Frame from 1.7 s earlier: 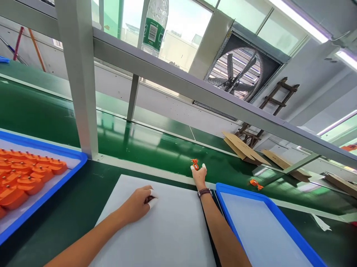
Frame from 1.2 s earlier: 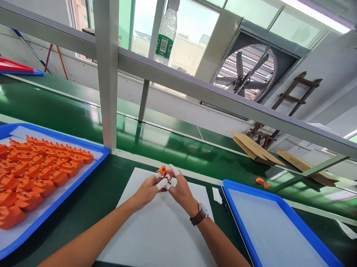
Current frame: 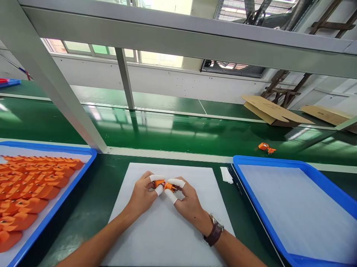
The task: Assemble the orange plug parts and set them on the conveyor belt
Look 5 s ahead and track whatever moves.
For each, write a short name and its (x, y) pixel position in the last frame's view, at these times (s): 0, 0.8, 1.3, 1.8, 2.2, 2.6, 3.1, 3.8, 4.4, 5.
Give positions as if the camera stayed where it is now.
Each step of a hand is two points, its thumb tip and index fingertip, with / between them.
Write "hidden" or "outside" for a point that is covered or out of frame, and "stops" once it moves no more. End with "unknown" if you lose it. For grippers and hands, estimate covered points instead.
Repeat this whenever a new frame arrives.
orange plastic plug: (165, 185) (167, 185) (168, 186) (165, 183) (161, 173) (161, 175) outside outside hidden hidden
orange plastic plug: (266, 148) (266, 148) (266, 148) (266, 148) (266, 148) (266, 148) (266, 148) (266, 148) (266, 148) (215, 141)
left hand: (163, 185)/(166, 178) (163, 189)/(168, 178) (162, 188)/(167, 180) (167, 188)/(166, 177) (163, 177)/(164, 172) (165, 179)/(165, 174) (4, 190)/outside outside (149, 184)/(152, 181) (195, 144)/(198, 134)
right hand: (169, 191)/(167, 182) (173, 186)/(171, 179) (172, 189)/(168, 183) (174, 179)/(170, 181) (176, 180)/(170, 179) (175, 185)/(169, 181) (172, 193)/(167, 187) (171, 196)/(167, 189) (186, 180)/(177, 177) (183, 180)/(181, 181)

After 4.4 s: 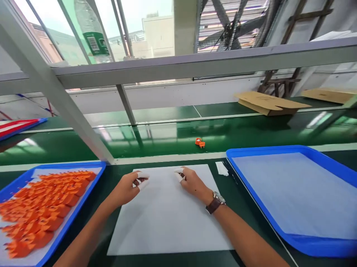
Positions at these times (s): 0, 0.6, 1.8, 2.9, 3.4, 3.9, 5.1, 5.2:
orange plastic plug: (200, 142) (195, 140) (160, 177) (161, 176) (165, 175) stops
left hand: (147, 182)/(150, 179) (190, 145)/(191, 136) (160, 185)/(163, 174) (161, 183)/(161, 179) (162, 188)/(164, 177) (161, 188)/(164, 180) (160, 187)/(165, 179) (160, 187)/(164, 182)
right hand: (180, 176)/(173, 174) (179, 177)/(178, 178) (167, 181)/(169, 177) (168, 184)/(165, 179) (170, 183)/(167, 178) (168, 185)/(165, 182) stops

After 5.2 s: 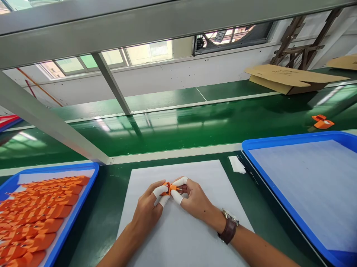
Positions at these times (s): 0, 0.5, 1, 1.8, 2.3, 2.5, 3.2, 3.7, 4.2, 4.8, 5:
orange plastic plug: (169, 188) (169, 191) (170, 193) (172, 196) (167, 188) (166, 192) (164, 192) (166, 195) (165, 198) (164, 197) (164, 195)
left hand: (164, 195)/(169, 189) (165, 195)/(167, 186) (164, 197)/(170, 190) (170, 197)/(172, 189) (165, 194)/(168, 185) (162, 190)/(165, 186) (163, 200)/(164, 179) (161, 191)/(165, 182) (160, 196)/(164, 181) (152, 187)/(155, 179) (154, 193)/(158, 179)
right hand: (174, 191)/(173, 189) (174, 193)/(172, 190) (173, 193)/(171, 193) (173, 186)/(176, 192) (176, 188)/(167, 186) (175, 197)/(166, 189) (175, 196)/(168, 192) (171, 201)/(166, 190) stops

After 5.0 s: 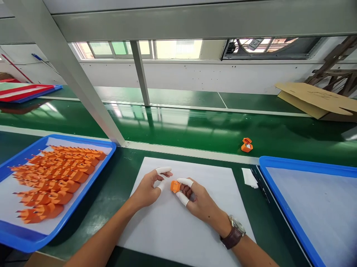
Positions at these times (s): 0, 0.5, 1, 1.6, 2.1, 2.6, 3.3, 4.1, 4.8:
orange plastic plug: (175, 186) (173, 190) (174, 186) outside (18, 221) hidden hidden hidden hidden
orange plastic plug: (247, 145) (247, 145) (247, 145) (247, 145) (247, 145) (247, 145) (229, 142) (216, 207) (194, 185)
left hand: (166, 181)/(171, 170) (171, 180)/(173, 176) (174, 195)/(179, 180) outside (11, 231)/(20, 216) (125, 173)/(124, 166) (201, 143)/(196, 137) (175, 181)/(176, 175) (179, 189)/(181, 175)
right hand: (181, 194)/(175, 182) (180, 197)/(173, 188) (181, 194)/(176, 181) (180, 199)/(176, 188) (181, 198)/(176, 187) (183, 191)/(177, 186) (197, 173)/(197, 177) (184, 189)/(184, 175) (186, 184)/(184, 178)

